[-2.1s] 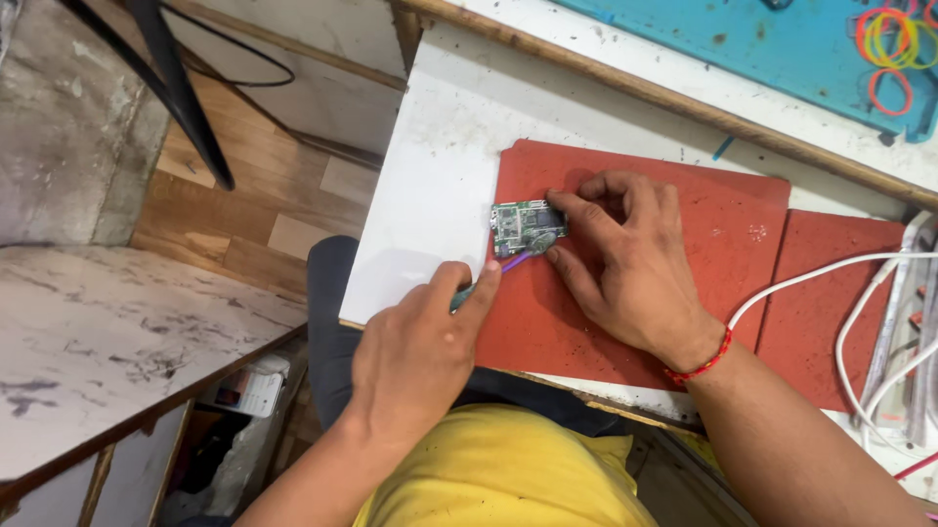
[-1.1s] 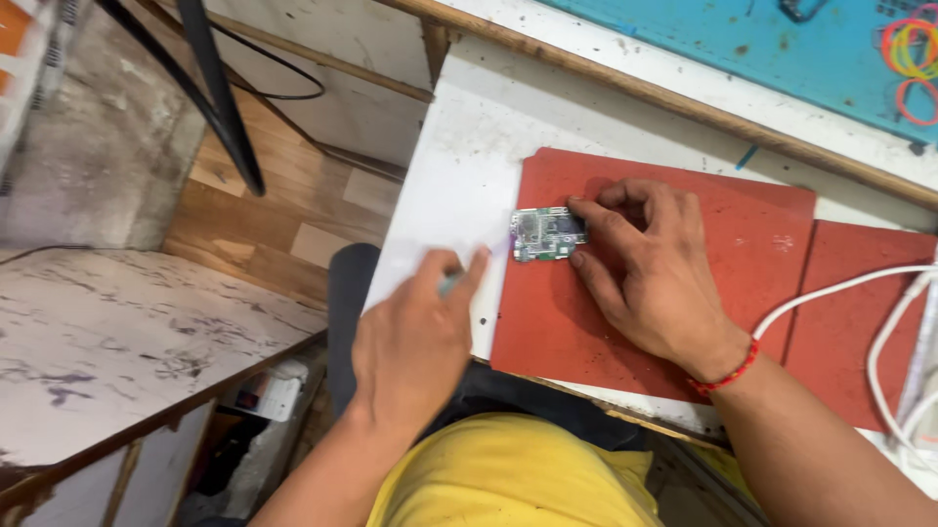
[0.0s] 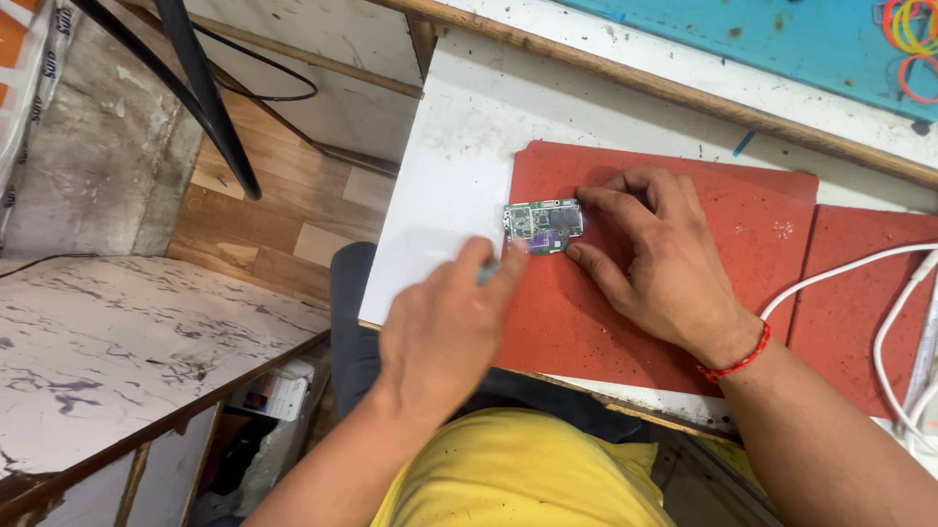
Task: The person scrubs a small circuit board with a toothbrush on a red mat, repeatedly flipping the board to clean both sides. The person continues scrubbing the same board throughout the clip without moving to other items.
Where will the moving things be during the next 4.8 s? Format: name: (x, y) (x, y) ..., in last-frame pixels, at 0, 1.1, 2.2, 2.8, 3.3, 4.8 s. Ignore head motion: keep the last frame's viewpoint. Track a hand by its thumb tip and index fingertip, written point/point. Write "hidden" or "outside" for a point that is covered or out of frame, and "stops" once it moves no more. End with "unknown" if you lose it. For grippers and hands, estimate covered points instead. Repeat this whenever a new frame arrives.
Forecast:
small green circuit board: (544, 225) (545, 226) (553, 231) (560, 225) stops
purple and teal toothbrush: (511, 256) (511, 255) (491, 262) (496, 236) (535, 255) (503, 246)
left hand: (485, 288)/(516, 241) (483, 286)/(512, 240) (471, 310)/(504, 258) (459, 293)/(485, 236) (492, 285)/(498, 245) (473, 295)/(507, 245)
right hand: (580, 254)/(584, 193) (589, 243)/(581, 195) (590, 251)/(598, 209) stops

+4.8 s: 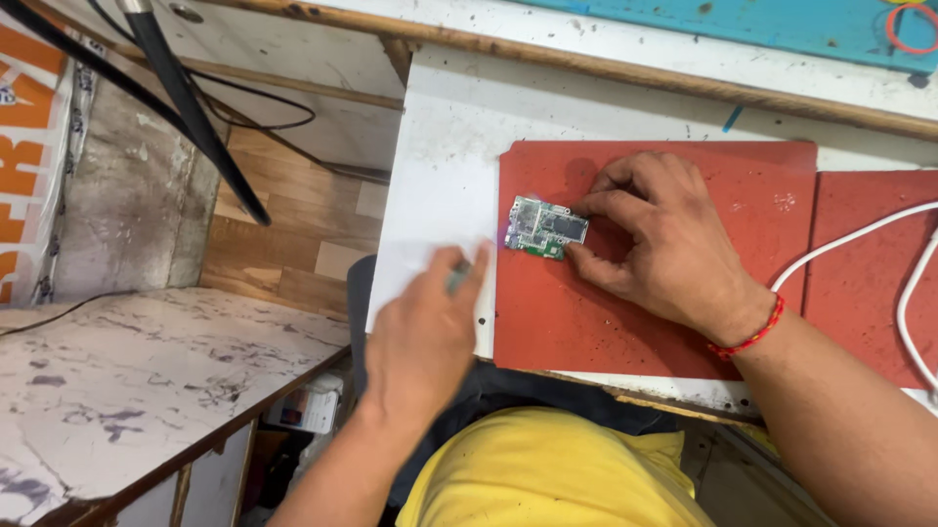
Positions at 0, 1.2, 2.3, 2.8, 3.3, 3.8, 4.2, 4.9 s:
purple and teal toothbrush: (488, 252) (607, 249) (617, 228) (597, 241) (583, 280) (567, 251) (590, 260) (611, 233)
left hand: (462, 302)/(491, 251) (563, 286)/(505, 181) (556, 283)/(514, 213) (558, 289)/(516, 208) (550, 284)/(516, 212) (548, 284)/(515, 213) (552, 280)/(517, 231) (551, 278)/(516, 236)
right hand: (575, 251)/(581, 210) (647, 328)/(600, 259) (654, 293)/(612, 234) (636, 318)/(589, 264) (643, 331)/(587, 264) (626, 315)/(581, 255) (631, 317)/(588, 256) (643, 303)/(605, 238)

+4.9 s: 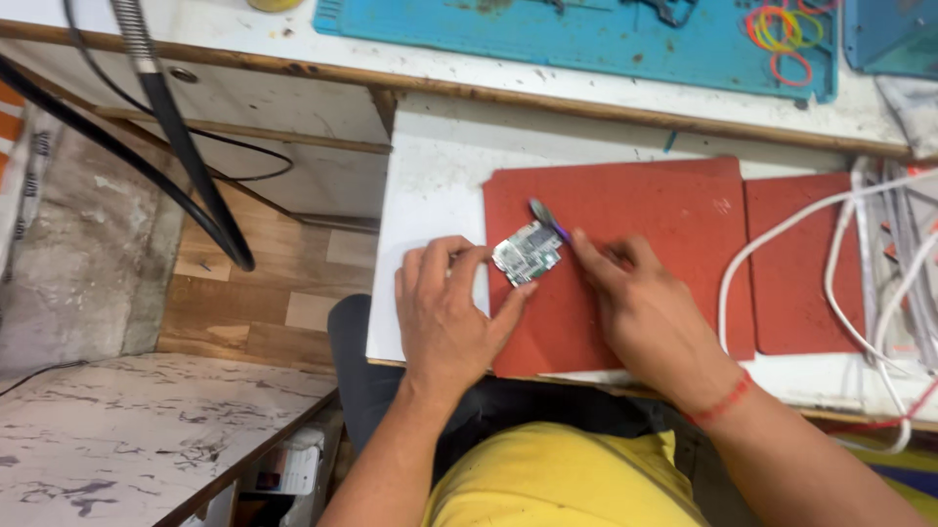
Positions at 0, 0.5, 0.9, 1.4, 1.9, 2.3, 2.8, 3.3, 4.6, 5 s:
purple and teal toothbrush: (573, 243) (569, 260) (566, 271) (574, 244) (557, 271) (562, 262) (568, 272) (568, 287) (566, 250) (562, 249)
left hand: (526, 289)/(490, 253) (528, 289)/(495, 250) (529, 290)/(496, 251) (532, 289)/(498, 252) (529, 287)/(491, 250) (527, 284)/(490, 247) (531, 287)/(500, 245) (534, 292)/(490, 231) (524, 289)/(492, 249) (521, 290)/(488, 252)
right hand: (609, 302)/(569, 247) (613, 311)/(567, 264) (615, 312)/(564, 259) (611, 305)/(570, 256) (611, 302)/(566, 247) (612, 297)/(569, 247) (617, 308)/(570, 254) (619, 324)/(566, 266) (594, 300)/(553, 250) (605, 292)/(565, 244)

